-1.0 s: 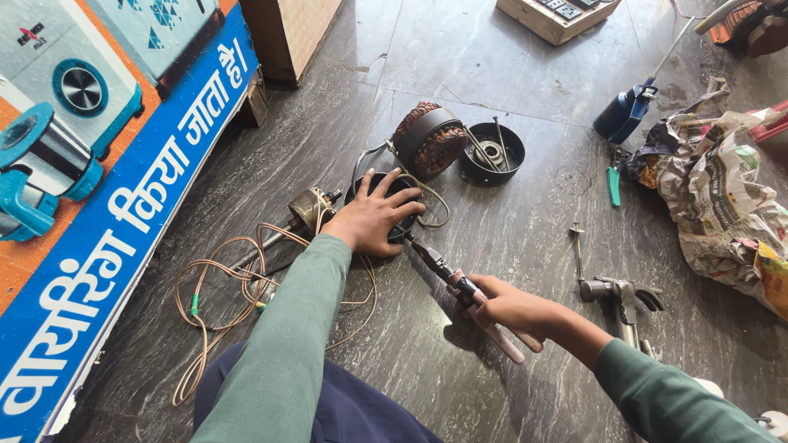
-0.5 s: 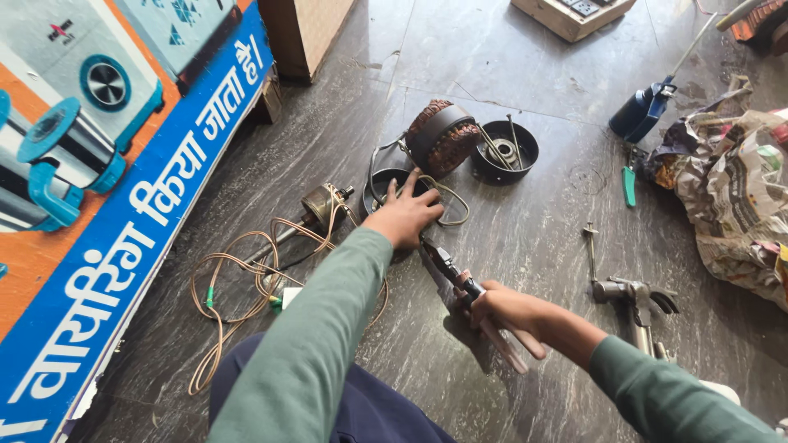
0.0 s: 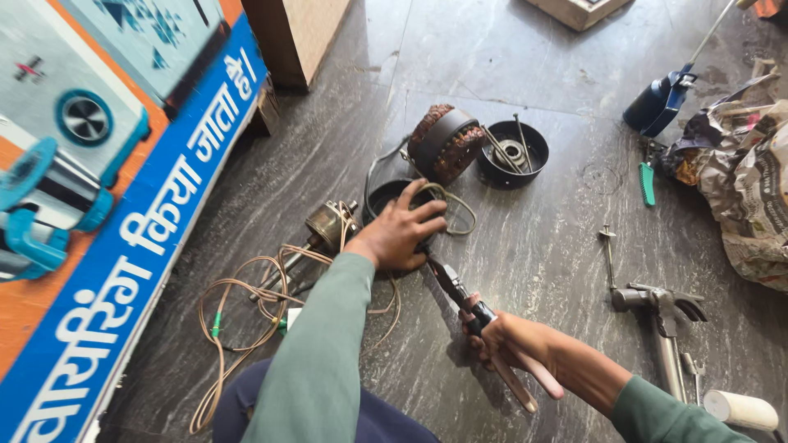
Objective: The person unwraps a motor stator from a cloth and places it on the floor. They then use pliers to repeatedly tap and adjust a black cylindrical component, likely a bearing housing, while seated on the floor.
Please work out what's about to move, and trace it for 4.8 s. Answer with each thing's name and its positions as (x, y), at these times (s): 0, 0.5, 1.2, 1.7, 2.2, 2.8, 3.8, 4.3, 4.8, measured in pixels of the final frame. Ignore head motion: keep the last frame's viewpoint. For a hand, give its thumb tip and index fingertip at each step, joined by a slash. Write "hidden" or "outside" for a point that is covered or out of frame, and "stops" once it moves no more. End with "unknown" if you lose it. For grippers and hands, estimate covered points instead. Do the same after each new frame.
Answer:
pliers with pink handles: (484, 320) (482, 294) (435, 244) (424, 238) (408, 238) (411, 241) (414, 256) (398, 259) (398, 255)
black motor housing with wires: (401, 214) (404, 196) (375, 161) (370, 150) (364, 143) (364, 143) (365, 145) (352, 146) (357, 140)
left hand: (421, 259)/(445, 224) (429, 239)/(456, 200) (402, 196)/(392, 146) (410, 170)/(338, 112) (405, 132)/(331, 117) (399, 136)/(355, 107) stops
right hand: (487, 344)/(471, 329) (484, 318)/(482, 320) (439, 255)/(446, 254) (425, 244)/(434, 241) (409, 244)/(422, 234) (407, 249)/(413, 251) (391, 258)/(388, 270) (383, 255)/(381, 267) (392, 263)/(391, 270)

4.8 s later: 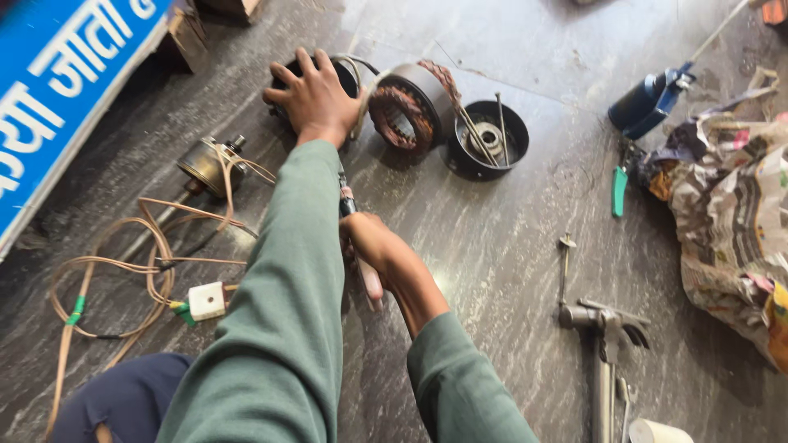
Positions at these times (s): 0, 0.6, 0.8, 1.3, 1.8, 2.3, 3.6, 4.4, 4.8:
pliers with pink handles: (353, 228) (351, 228) (350, 225) (359, 227) (353, 228) (355, 227) (361, 243) (371, 218) (376, 222)
black motor housing with wires: (320, 89) (325, 95) (322, 97) (326, 95) (324, 98) (324, 95) (328, 97) (341, 103) (343, 105)
left hand: (369, 87)/(314, 47) (364, 92)/(315, 55) (369, 96)/(319, 57) (374, 95)/(324, 57) (372, 94)/(325, 60) (373, 96)/(326, 62) (375, 99)/(331, 61) (388, 105)/(342, 68) (389, 103)/(342, 66)
right hand: (345, 235)/(344, 242) (340, 245)/(345, 245) (340, 248)/(345, 247) (347, 243)/(347, 250) (342, 241)/(341, 249) (344, 243)/(348, 250) (352, 269)/(352, 261) (368, 236)/(358, 223) (373, 241)/(365, 229)

